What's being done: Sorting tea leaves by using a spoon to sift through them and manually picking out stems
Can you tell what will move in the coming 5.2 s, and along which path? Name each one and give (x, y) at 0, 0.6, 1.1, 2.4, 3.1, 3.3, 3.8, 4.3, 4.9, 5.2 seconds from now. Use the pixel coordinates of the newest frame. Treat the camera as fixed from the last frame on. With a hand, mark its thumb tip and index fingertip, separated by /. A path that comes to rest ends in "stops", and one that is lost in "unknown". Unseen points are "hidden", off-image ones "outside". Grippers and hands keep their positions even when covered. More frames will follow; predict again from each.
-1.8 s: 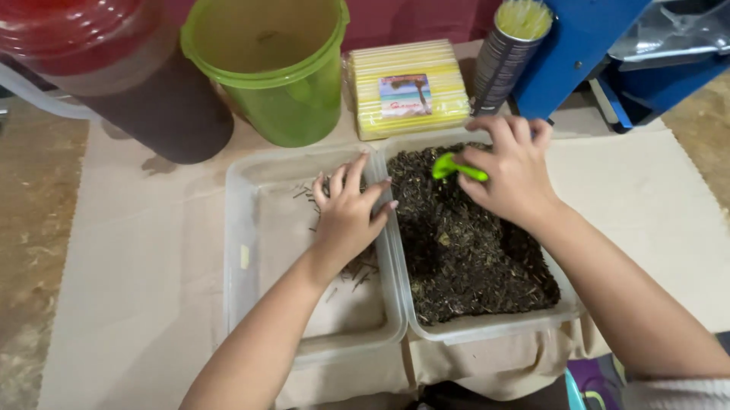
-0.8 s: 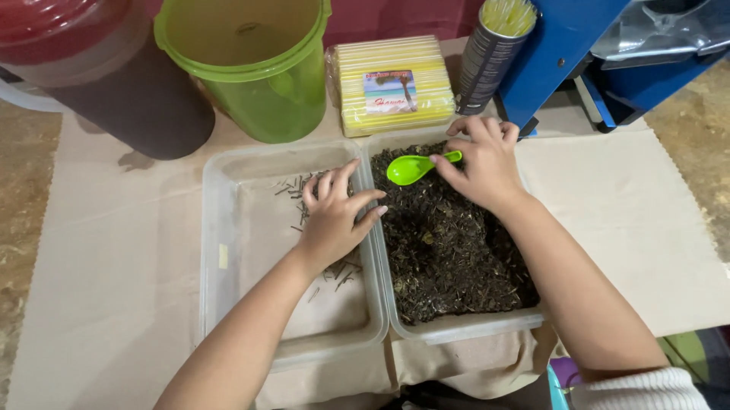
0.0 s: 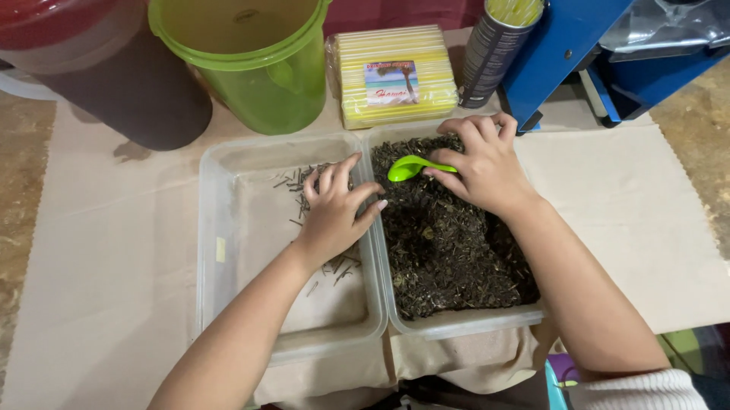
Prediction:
green plastic spoon: (417, 166) (410, 175) (428, 154) (440, 183) (433, 139) (433, 134) (412, 148) (417, 173) (449, 160) (430, 170)
right hand: (425, 168)/(438, 158) (418, 176)/(420, 168) (438, 156)/(442, 149) (440, 170)/(450, 177) (450, 140)/(452, 136) (447, 141)/(450, 132) (416, 163)/(419, 147) (426, 182)/(419, 173) (465, 135)/(466, 146) (432, 161)/(439, 154)

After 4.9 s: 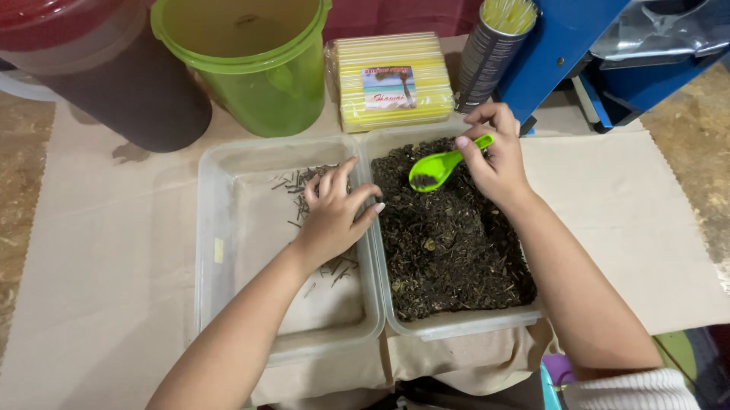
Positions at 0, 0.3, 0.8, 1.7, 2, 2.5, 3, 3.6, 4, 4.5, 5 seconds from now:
green plastic spoon: (445, 163) (426, 172) (428, 155) (451, 177) (443, 180) (427, 181) (438, 188) (436, 187) (435, 187) (431, 187) (425, 192)
left hand: (379, 205)/(376, 196) (377, 204)/(376, 196) (379, 205)/(375, 196) (379, 204)/(376, 195) (379, 205)/(377, 196) (380, 204)/(378, 193) (378, 201)/(378, 193) (381, 206)/(380, 200) (382, 209)/(382, 202) (395, 225)/(399, 219) (393, 223)/(397, 217)
right hand: (460, 138)/(461, 149) (428, 164)/(434, 157) (430, 156)/(446, 150) (455, 164)/(470, 164) (447, 165)/(460, 163) (432, 179)/(443, 166) (436, 169)/(452, 170) (437, 160)/(450, 165) (441, 153)/(449, 163) (439, 149)/(440, 162) (433, 154)/(434, 169)

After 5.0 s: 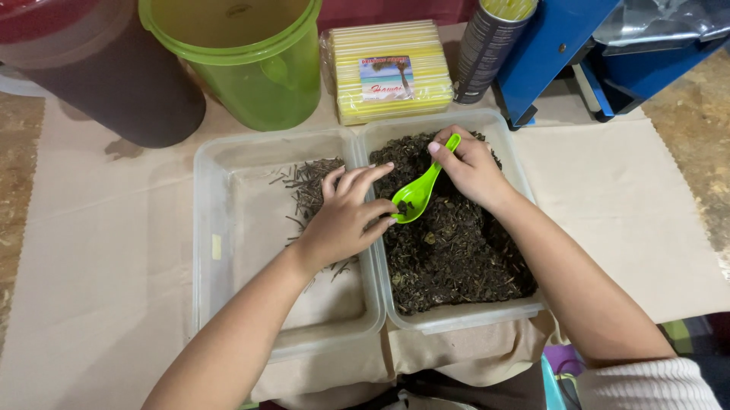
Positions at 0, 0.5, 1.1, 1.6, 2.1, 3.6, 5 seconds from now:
green plastic spoon: (423, 184) (421, 186) (421, 188) (422, 186) (433, 167) (477, 165) (420, 192)
left hand: (391, 216)/(395, 211) (391, 217)/(395, 215) (391, 223)/(391, 219) (394, 213)/(390, 214) (382, 204)/(376, 206) (383, 200)/(373, 182) (386, 212)/(403, 214)
right hand: (432, 145)/(432, 161) (430, 146)/(431, 162) (429, 146)/(430, 164) (430, 146)/(430, 162) (442, 140)/(449, 147) (485, 142)/(497, 148) (427, 163)/(428, 172)

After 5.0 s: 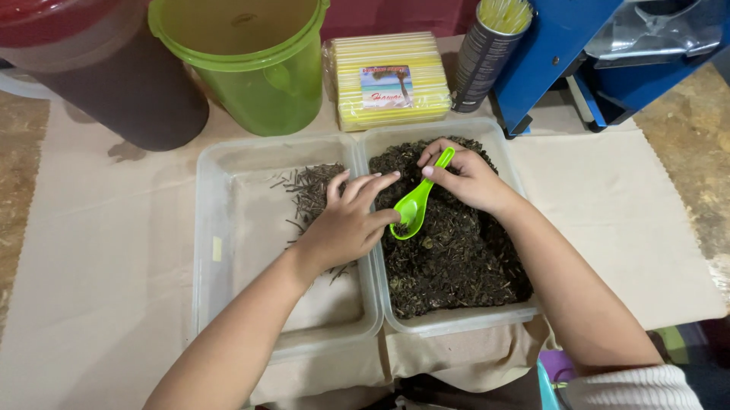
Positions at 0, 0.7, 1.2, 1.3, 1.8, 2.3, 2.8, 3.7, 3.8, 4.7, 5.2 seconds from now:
green plastic spoon: (419, 198) (420, 199) (419, 202) (420, 202) (420, 202) (421, 195) (419, 168) (479, 144) (477, 149) (478, 167) (427, 141)
left hand: (385, 217)/(401, 220) (385, 225)/(397, 224) (385, 229)/(395, 230) (386, 232)/(396, 231) (399, 243)/(400, 235) (398, 223)/(396, 223) (356, 182)/(345, 185) (381, 206)/(370, 184) (380, 205)/(374, 190) (379, 205)/(374, 190) (379, 203)/(374, 184)
right hand: (425, 170)/(426, 179) (424, 171)/(425, 180) (421, 171)/(425, 182) (422, 171)/(424, 183) (422, 171)/(425, 184) (426, 165)/(429, 175) (430, 168)/(431, 158) (482, 138)/(497, 138) (485, 143)/(492, 139) (467, 155)/(486, 155) (429, 147)/(438, 134)

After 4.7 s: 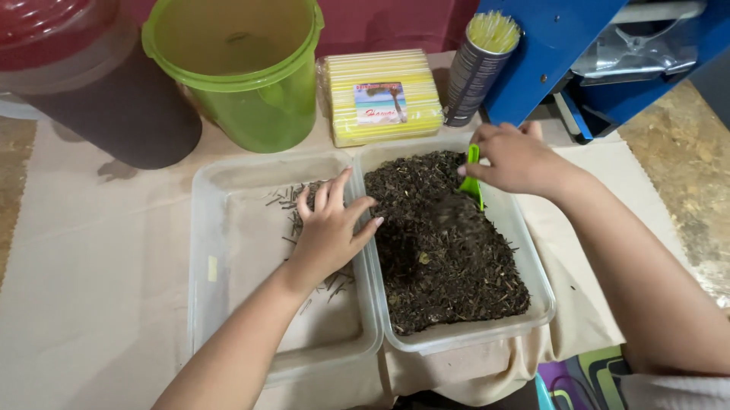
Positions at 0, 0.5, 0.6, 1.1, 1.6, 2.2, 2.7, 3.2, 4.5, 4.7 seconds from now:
green plastic spoon: (472, 179) (423, 156) (438, 148) (461, 160) (478, 164) (420, 187) (420, 190) (414, 203) stops
left hand: (377, 220)/(371, 205) (377, 218)/(371, 199) (378, 218)/(371, 199) (378, 220)/(371, 202) (379, 220)/(373, 202) (386, 208)/(387, 195) (396, 221)/(391, 197) (394, 217)/(387, 211) (385, 215)/(384, 208) (393, 217)/(388, 209)
right hand: (462, 168)/(480, 167) (425, 162)/(434, 148) (439, 152)/(448, 140) (459, 151)/(471, 151) (474, 150)/(475, 160) (420, 179)/(421, 176) (430, 170)/(434, 171) (425, 183)/(424, 180) stops

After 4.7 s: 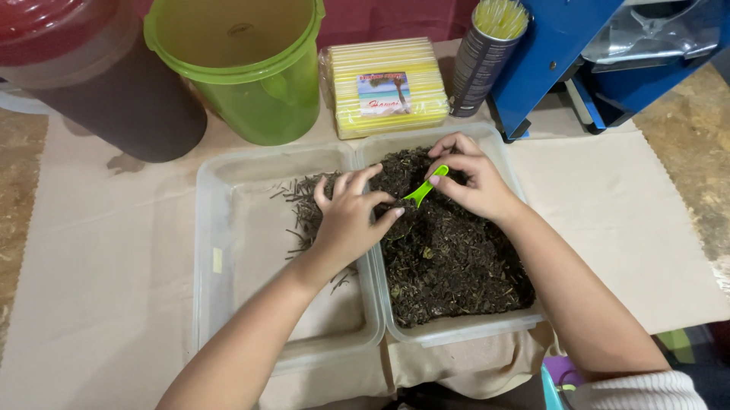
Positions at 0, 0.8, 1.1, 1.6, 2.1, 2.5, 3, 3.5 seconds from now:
green plastic spoon: (419, 195) (423, 158) (411, 158) (406, 161) (443, 220) (474, 161) (495, 221) (474, 194)
left hand: (395, 212)/(390, 204) (364, 198)/(362, 200) (343, 201)/(340, 184) (381, 210)/(374, 190) stops
right hand: (429, 180)/(429, 175) (445, 154)/(440, 147) (428, 173)/(424, 160) (424, 176)/(416, 161) (459, 200)/(465, 199) (491, 154)/(497, 150) (505, 198)/(508, 193) (492, 176)/(502, 178)

